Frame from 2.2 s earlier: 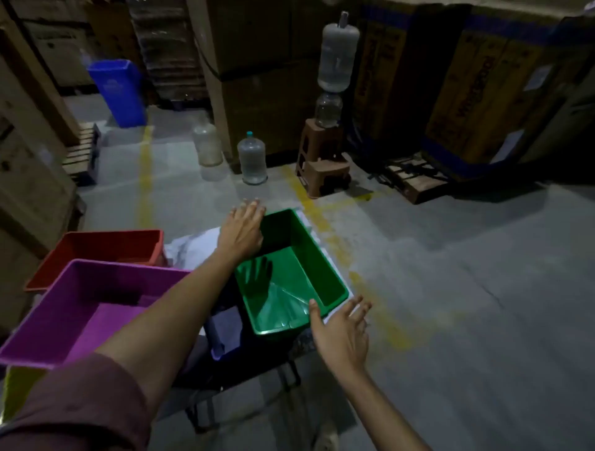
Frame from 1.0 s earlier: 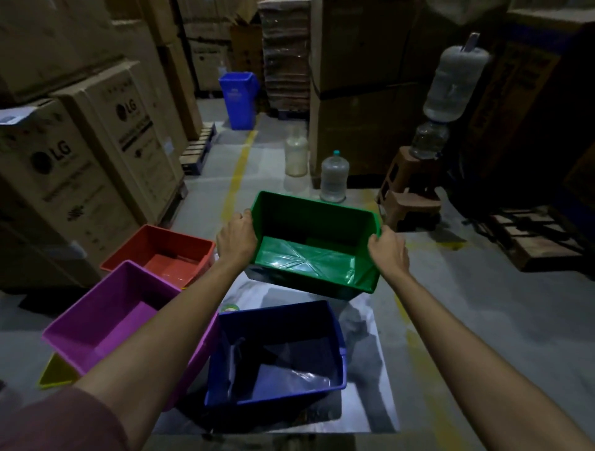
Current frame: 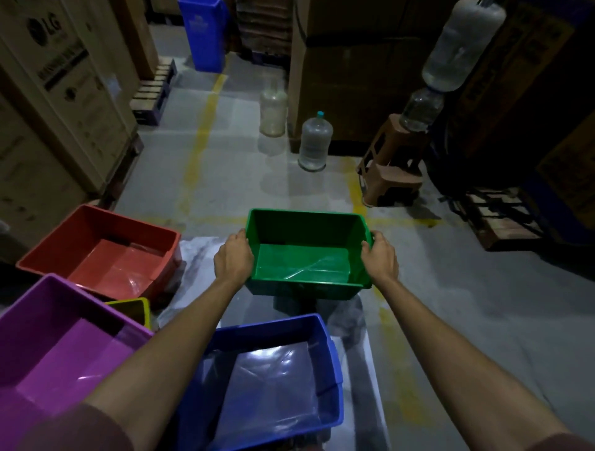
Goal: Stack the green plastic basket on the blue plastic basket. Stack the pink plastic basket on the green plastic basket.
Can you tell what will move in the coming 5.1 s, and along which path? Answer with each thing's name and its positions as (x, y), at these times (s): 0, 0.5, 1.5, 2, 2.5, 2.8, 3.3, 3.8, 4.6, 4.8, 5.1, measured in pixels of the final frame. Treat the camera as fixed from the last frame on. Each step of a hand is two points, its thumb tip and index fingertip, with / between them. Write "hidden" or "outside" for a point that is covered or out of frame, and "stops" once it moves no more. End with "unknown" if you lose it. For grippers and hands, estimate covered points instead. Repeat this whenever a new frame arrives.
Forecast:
green plastic basket: (307, 254) (307, 258) (309, 294) stops
pink plastic basket: (65, 367) (65, 367) (65, 367) (65, 367) (65, 367) (85, 384) (103, 383) (196, 324) (314, 248) (319, 244) (317, 251)
left hand: (243, 244)/(245, 240) (248, 256)/(249, 250) (259, 261)/(245, 250) (222, 252)/(198, 224) (118, 323)/(108, 294) (19, 346)/outside outside (94, 298)/(96, 291) (238, 238)/(238, 234) (248, 234)/(249, 231) (251, 235)/(252, 234)
right hand: (366, 243)/(372, 235) (359, 250)/(365, 242) (356, 250)/(375, 242) (277, 243)/(302, 208) (178, 343)/(214, 295) (135, 414)/(197, 382) (155, 405)/(167, 403) (283, 329)/(297, 323) (386, 233)/(389, 231) (385, 233)/(390, 231) (376, 239)/(380, 239)

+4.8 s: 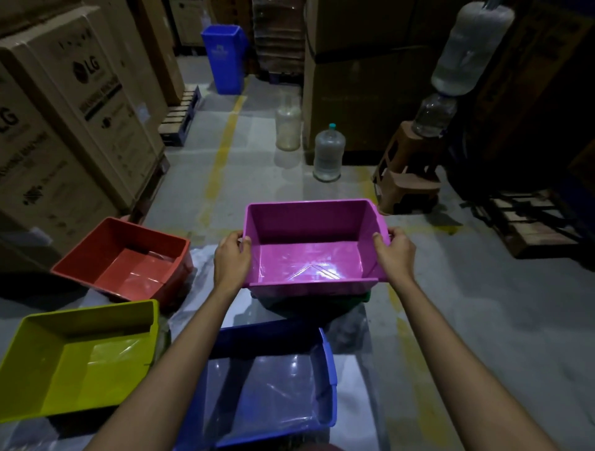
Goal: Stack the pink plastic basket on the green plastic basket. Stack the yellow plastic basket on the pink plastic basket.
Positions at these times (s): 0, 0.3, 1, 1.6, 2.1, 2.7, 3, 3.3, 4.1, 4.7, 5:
pink plastic basket: (314, 247) (315, 255) (312, 265) (319, 263) stops
left hand: (244, 238)/(246, 236) (250, 240)/(252, 239) (257, 254)/(257, 259) (247, 294)/(249, 283) (154, 328)/(163, 320) (61, 346)/(69, 340) (32, 376)/(40, 370) outside outside outside (7, 356)/(7, 357)
right hand: (377, 235)/(384, 234) (372, 242)/(377, 243) (365, 262)/(371, 264) (342, 279)/(357, 263) (207, 296)/(213, 282) (113, 328)/(128, 313) (102, 343)/(118, 328) (70, 366)/(89, 351) (50, 361)/(71, 352) (126, 344)/(151, 333) (143, 336)/(161, 333)

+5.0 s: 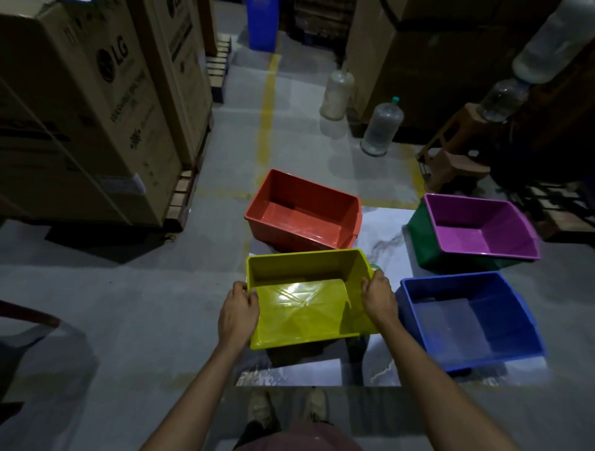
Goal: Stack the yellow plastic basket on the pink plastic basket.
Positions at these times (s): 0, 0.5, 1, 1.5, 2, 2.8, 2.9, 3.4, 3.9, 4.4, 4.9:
yellow plastic basket: (311, 298) (308, 299) (316, 297) (327, 291) (388, 305) (473, 265) (478, 255) (501, 223) (507, 211) (499, 210) (478, 225)
left hand: (253, 290)/(248, 291) (247, 279)/(248, 283) (253, 270)/(253, 273) (262, 261)/(260, 263) (326, 284)/(324, 287) (424, 232)/(413, 234) (430, 223)/(420, 225) (454, 192)/(446, 196) (465, 185)/(457, 188) (462, 185)/(452, 187) (442, 207)/(432, 209)
right hand: (366, 279)/(375, 278) (371, 282)/(378, 283) (385, 286)/(390, 289) (404, 279)/(409, 282) (476, 287)/(478, 287) (567, 256)/(568, 257) (571, 244)/(571, 246) (587, 211)/(586, 216) (581, 199)/(581, 203) (563, 197)/(564, 200) (534, 216)/(538, 222)

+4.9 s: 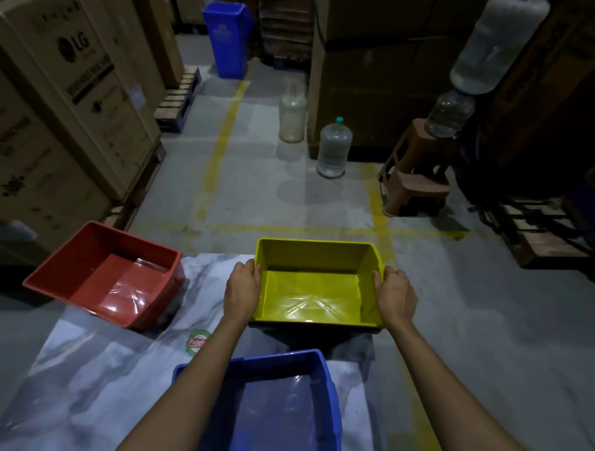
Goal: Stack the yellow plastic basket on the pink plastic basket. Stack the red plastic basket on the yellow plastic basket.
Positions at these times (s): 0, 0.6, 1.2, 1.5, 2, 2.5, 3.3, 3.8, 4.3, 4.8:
red plastic basket: (108, 275) (108, 275) (108, 275) (108, 275) (108, 275) (108, 275) (108, 275) (110, 274) (123, 276) (101, 294)
left hand: (255, 266)/(253, 266) (256, 279)/(249, 271) (157, 384)/(158, 371) (88, 408)/(88, 391) outside outside (15, 256)/(17, 247) (56, 254)/(54, 237) (58, 255)/(67, 248) (31, 276)/(43, 267)
right hand: (377, 273)/(386, 280) (371, 286)/(384, 283) (247, 336)/(265, 322) (183, 373)/(201, 356) (85, 378)/(114, 364) (87, 323)/(115, 316) (111, 277)/(141, 274) (136, 278)/(159, 276) (150, 284)/(164, 287) (136, 292)/(147, 297)

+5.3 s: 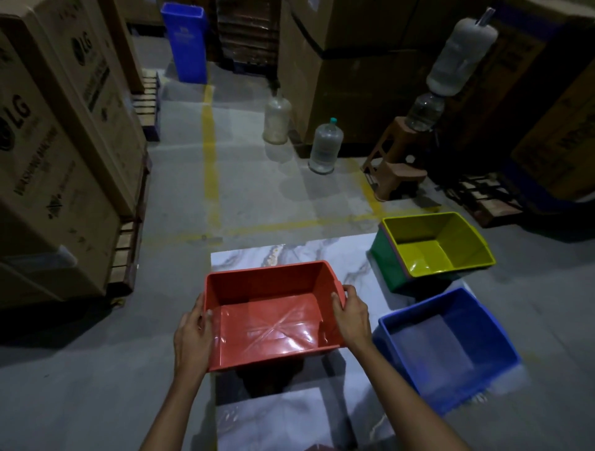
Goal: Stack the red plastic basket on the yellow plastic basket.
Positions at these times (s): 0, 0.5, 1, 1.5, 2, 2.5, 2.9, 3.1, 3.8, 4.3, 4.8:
red plastic basket: (273, 314) (287, 328) (339, 378) (394, 347) (431, 289) (464, 257) (477, 235) (471, 230) (446, 233) (438, 242) (437, 243)
left hand: (208, 312)/(200, 293) (216, 331)/(206, 309) (273, 396)/(252, 366) (344, 350)/(323, 319) (383, 275)/(366, 254) (423, 246)/(415, 227) (440, 230)/(429, 213) (434, 227)/(423, 209) (410, 227)/(402, 211) (406, 239)/(400, 226) (407, 245)/(398, 231)
right hand: (336, 293)/(340, 292) (358, 307)/(362, 303) (425, 348)/(425, 340) (481, 325)/(479, 318) (510, 277)/(510, 274) (529, 240)/(526, 237) (533, 212)/(528, 210) (523, 208)/(518, 206) (493, 216)/(490, 214) (481, 230)/(480, 226) (477, 234)/(477, 225)

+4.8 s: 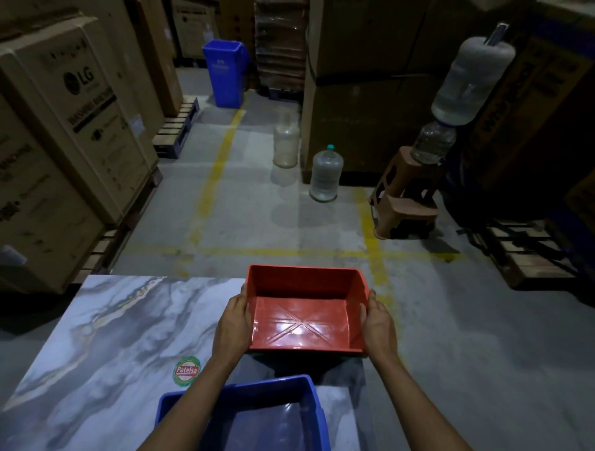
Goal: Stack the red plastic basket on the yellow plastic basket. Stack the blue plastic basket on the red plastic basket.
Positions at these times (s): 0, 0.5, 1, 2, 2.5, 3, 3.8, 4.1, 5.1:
blue plastic basket: (246, 421) (246, 421) (246, 421) (243, 450) (240, 450) outside outside (239, 439) (300, 318)
left hand: (246, 305)/(245, 286) (231, 357)/(223, 342) (193, 430)/(188, 411) outside/(149, 433) outside/(144, 428) outside/(141, 434) outside/(117, 425) (116, 441)/(117, 395) (214, 309)/(210, 277)
right hand: (363, 306)/(374, 293) (338, 347)/(361, 326) (303, 402)/(325, 376) (305, 443)/(331, 418) (313, 443)/(325, 414) outside/(327, 426) outside/(343, 433) outside/(356, 416) (391, 308)/(399, 281)

